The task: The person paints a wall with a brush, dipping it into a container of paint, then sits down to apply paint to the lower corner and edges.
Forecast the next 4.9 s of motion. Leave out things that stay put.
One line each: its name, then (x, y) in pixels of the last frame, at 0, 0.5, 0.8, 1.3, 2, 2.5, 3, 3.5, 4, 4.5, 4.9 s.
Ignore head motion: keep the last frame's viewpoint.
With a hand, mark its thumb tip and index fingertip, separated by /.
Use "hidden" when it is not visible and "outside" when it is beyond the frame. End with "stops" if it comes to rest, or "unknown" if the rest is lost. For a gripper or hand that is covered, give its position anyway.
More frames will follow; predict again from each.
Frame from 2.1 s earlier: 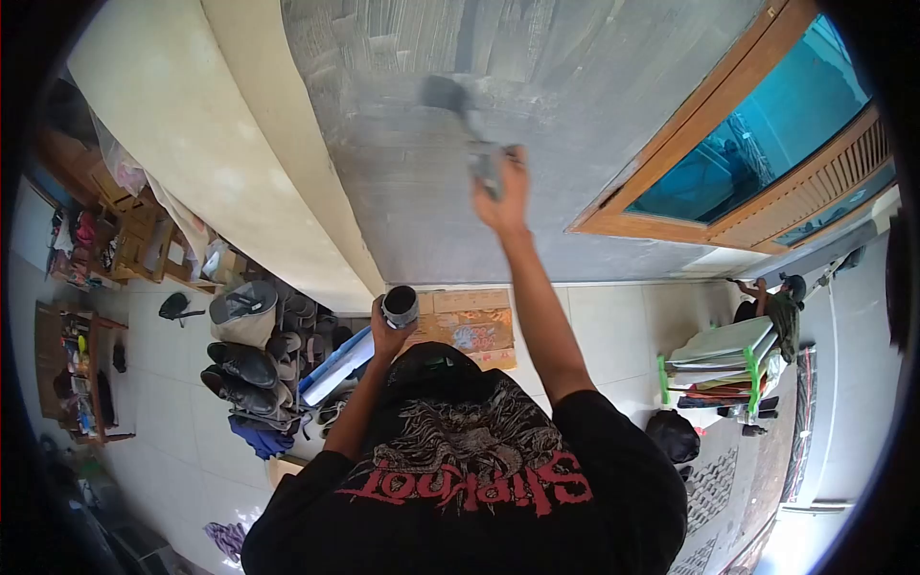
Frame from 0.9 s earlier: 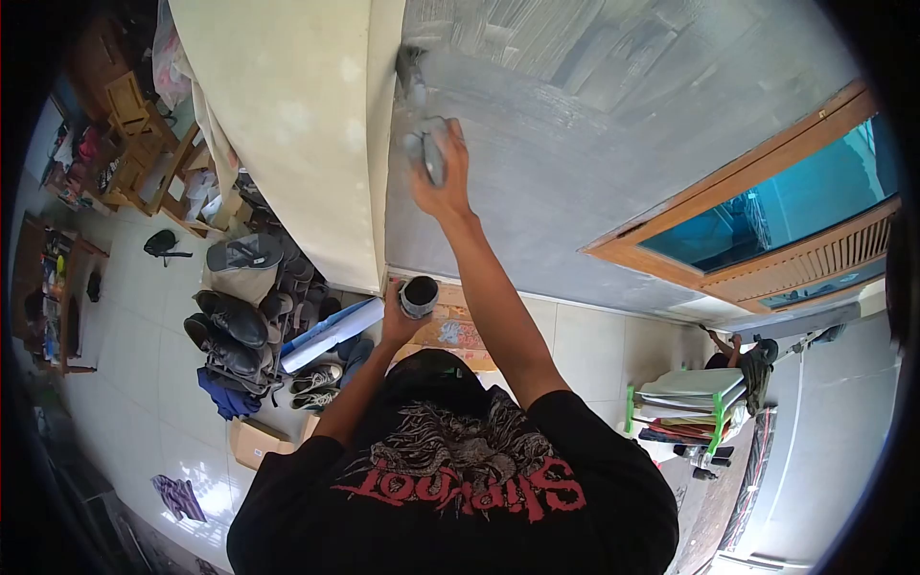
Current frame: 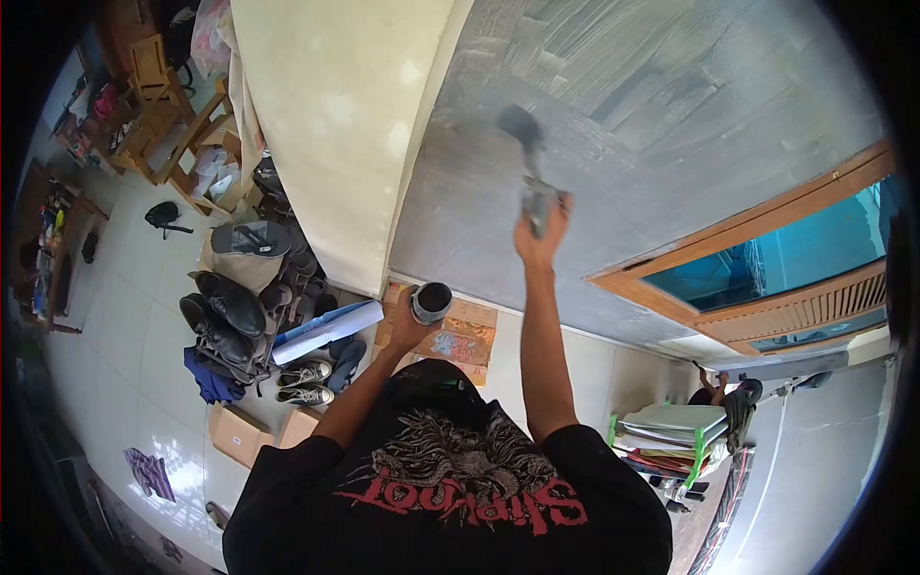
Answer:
gray paint-covered brush: (530, 167) (528, 172) (486, 179) (479, 180) (495, 184) (508, 112) (677, 246) (610, 146) (723, 225) (677, 168) (727, 214)
small gray paint container: (430, 302) (428, 301) (440, 297) (446, 295) (439, 285) (466, 286) (458, 292) (470, 294) (482, 293) (496, 299) (495, 299)
left hand: (440, 322)/(416, 285) (441, 318)/(418, 284) (446, 317)/(430, 281) (450, 317)/(438, 280) (445, 305)/(431, 270) (469, 307)/(462, 270) (464, 313)/(452, 275) (477, 313)/(464, 277) (491, 313)/(475, 277) (504, 317)/(490, 281) (504, 320)/(486, 280)
right hand: (527, 203)/(529, 187) (528, 206)/(530, 192) (488, 219)/(489, 205) (483, 212)/(482, 198) (499, 214)/(502, 207) (509, 166)/(517, 141) (671, 266)/(674, 260) (606, 185)/(610, 175) (715, 253)/(717, 243) (664, 208)/(677, 192) (713, 249)/(718, 239)

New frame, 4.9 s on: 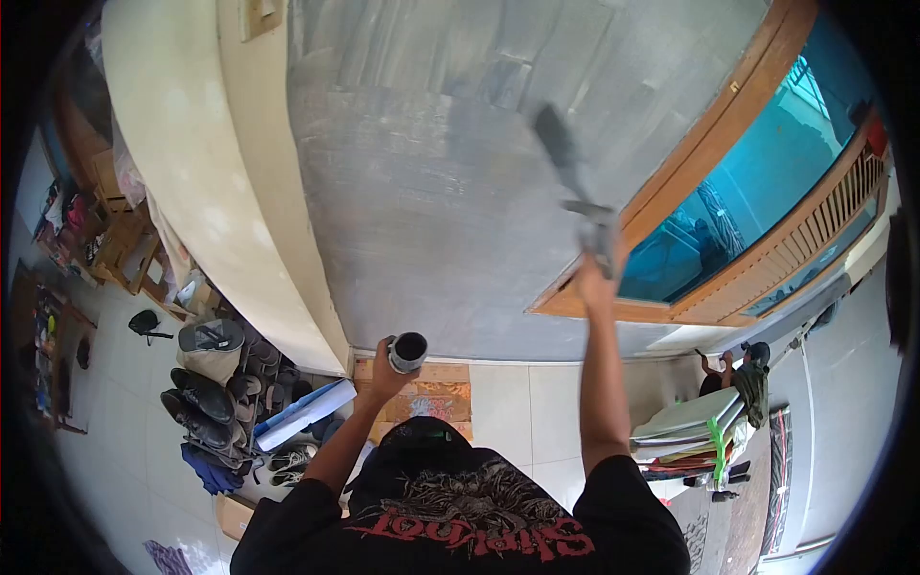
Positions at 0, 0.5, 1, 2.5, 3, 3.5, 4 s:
gray paint-covered brush: (579, 188) (414, 156) (619, 226) (317, 103) (652, 201) (313, 60) (461, 51)
small gray paint container: (407, 352) (378, 370) (379, 370) (393, 381) (394, 372) (373, 365) (372, 351)
left hand: (420, 371)/(395, 337) (392, 388)/(368, 356) (395, 387)/(369, 357) (409, 395)/(378, 367) (407, 391)/(380, 358) (386, 384)/(358, 351) (384, 373)/(360, 336)
right hand: (575, 233)/(579, 220) (434, 197)/(437, 177) (616, 246)/(617, 238) (316, 138)/(319, 111) (653, 224)/(657, 217) (319, 86)/(324, 69) (470, 89)/(476, 72)

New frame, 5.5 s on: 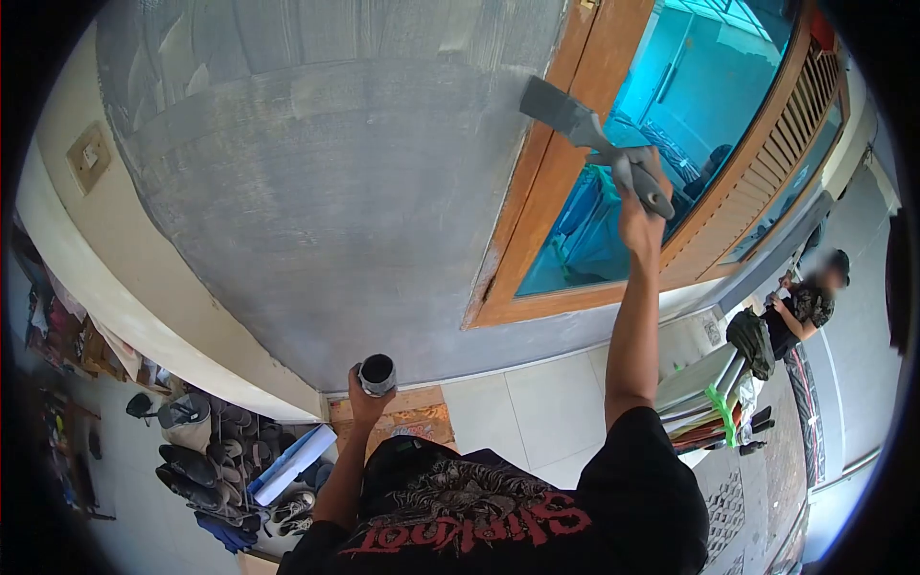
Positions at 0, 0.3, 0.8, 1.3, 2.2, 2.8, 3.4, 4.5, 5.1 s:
gray paint-covered brush: (597, 139) (582, 103) (528, 137) (525, 150) (113, 144) (155, 100) (112, 140) (407, 67) (93, 121)
small gray paint container: (377, 375) (383, 372) (392, 365) (394, 362) (284, 387) (278, 389) (285, 395) (305, 400) (302, 398)
right hand: (608, 157)/(598, 155) (595, 122)/(590, 125) (538, 165)/(540, 160) (541, 180)/(537, 169) (126, 154)/(119, 148) (163, 105)/(164, 92) (112, 145)/(116, 130) (425, 76)/(434, 62) (103, 133)/(96, 121)

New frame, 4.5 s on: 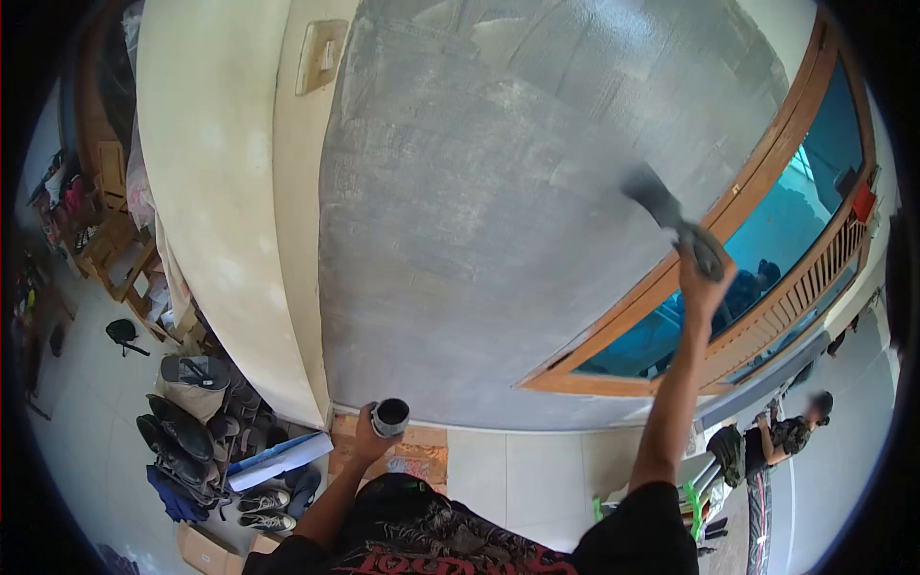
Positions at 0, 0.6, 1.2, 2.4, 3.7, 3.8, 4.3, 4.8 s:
gray paint-covered brush: (674, 218) (438, 36) (657, 136) (527, 42) (484, 374) (501, 375) outside outside
small gray paint container: (390, 417) (386, 414) (399, 407) (406, 402) (446, 355) (438, 354) (401, 343) (377, 352)
left hand: (400, 435)/(376, 403) (400, 433)/(375, 403) (408, 427)/(385, 393) (409, 423)/(400, 384) (459, 382)/(434, 331) (451, 383)/(429, 328) (417, 372)/(393, 322) (395, 382)/(367, 332)
right hand: (686, 234)/(690, 226) (448, 66)/(446, 42) (677, 160)/(680, 140) (541, 62)/(542, 44) (485, 382)/(487, 389) (514, 375)/(503, 389) (483, 9)/outside outside

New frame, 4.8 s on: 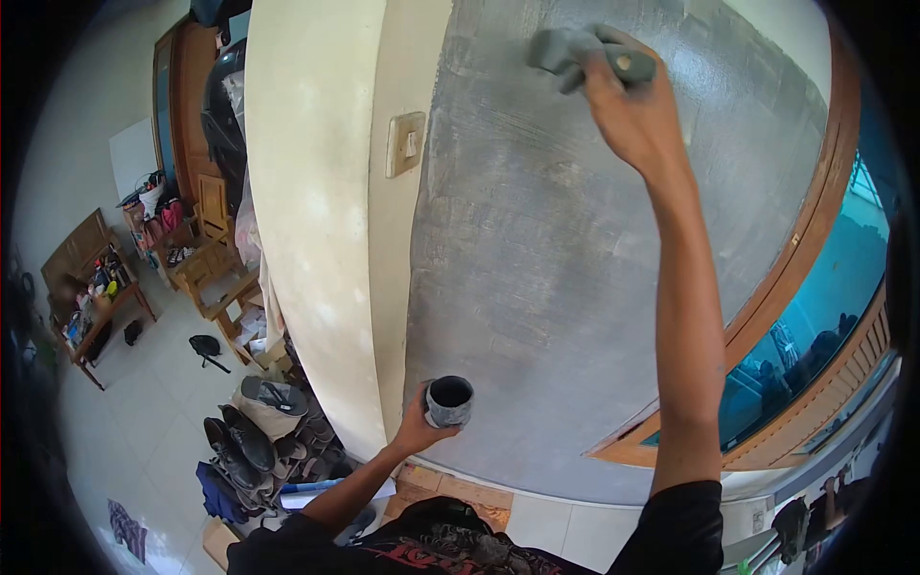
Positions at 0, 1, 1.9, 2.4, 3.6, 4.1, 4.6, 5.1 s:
gray paint-covered brush: (586, 55) outside outside outside outside (799, 77) outside (760, 80)
small gray paint container: (448, 401) (422, 406) (419, 406) (420, 404) (417, 393) (438, 396) (456, 394) (425, 393)
left hand: (460, 430)/(442, 383) (440, 434)/(413, 388) (433, 435)/(409, 388) (433, 433)/(410, 386) (429, 421)/(409, 377) (450, 426)/(430, 380) (464, 423)/(448, 377) (427, 424)/(416, 379)
right hand: (571, 51)/(563, 54) outside outside outside outside (811, 55)/(806, 64) outside (812, 79)/(799, 87)

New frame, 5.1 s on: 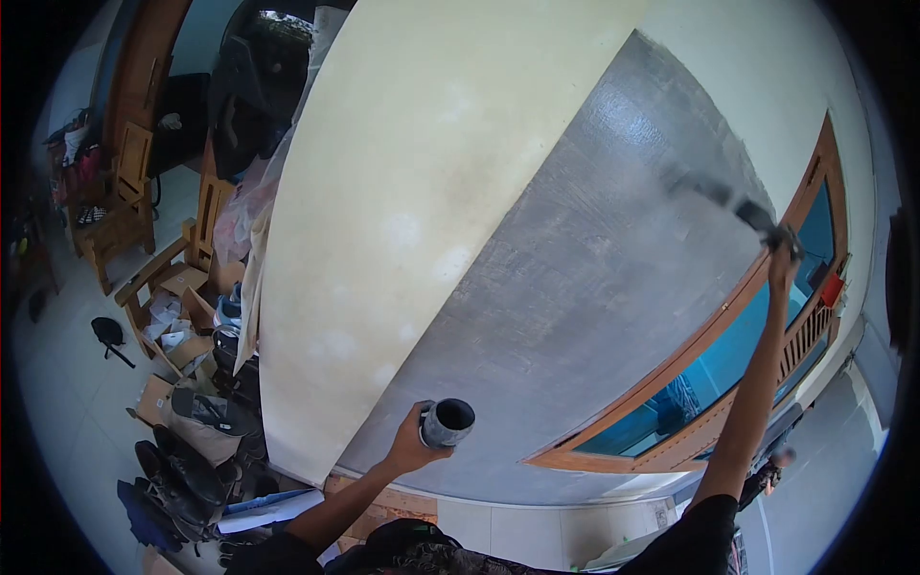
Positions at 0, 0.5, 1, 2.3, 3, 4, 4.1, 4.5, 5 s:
gray paint-covered brush: (747, 214) (703, 165) (708, 158) (733, 257) (722, 254) (671, 227) (699, 263) (745, 298) (734, 300)
small gray paint container: (447, 423) (450, 409) (438, 409) (503, 433) (521, 436) (486, 451) stops
left hand: (453, 451)/(435, 409) (454, 440)/(441, 395) (445, 438)/(430, 395) (511, 455)/(495, 421) (530, 457)/(515, 424) (499, 474)/(478, 439) (502, 471)/(483, 437) (509, 470)/(493, 436) (504, 473)/(486, 442)
right hand: (784, 229)/(772, 227) (726, 168)/(717, 172) (735, 180)/(720, 170) (750, 259)/(743, 257) (736, 259)/(727, 253) (675, 232)/(671, 221) (709, 268)/(706, 256) (760, 303)/(745, 299) (745, 302)/(737, 298)

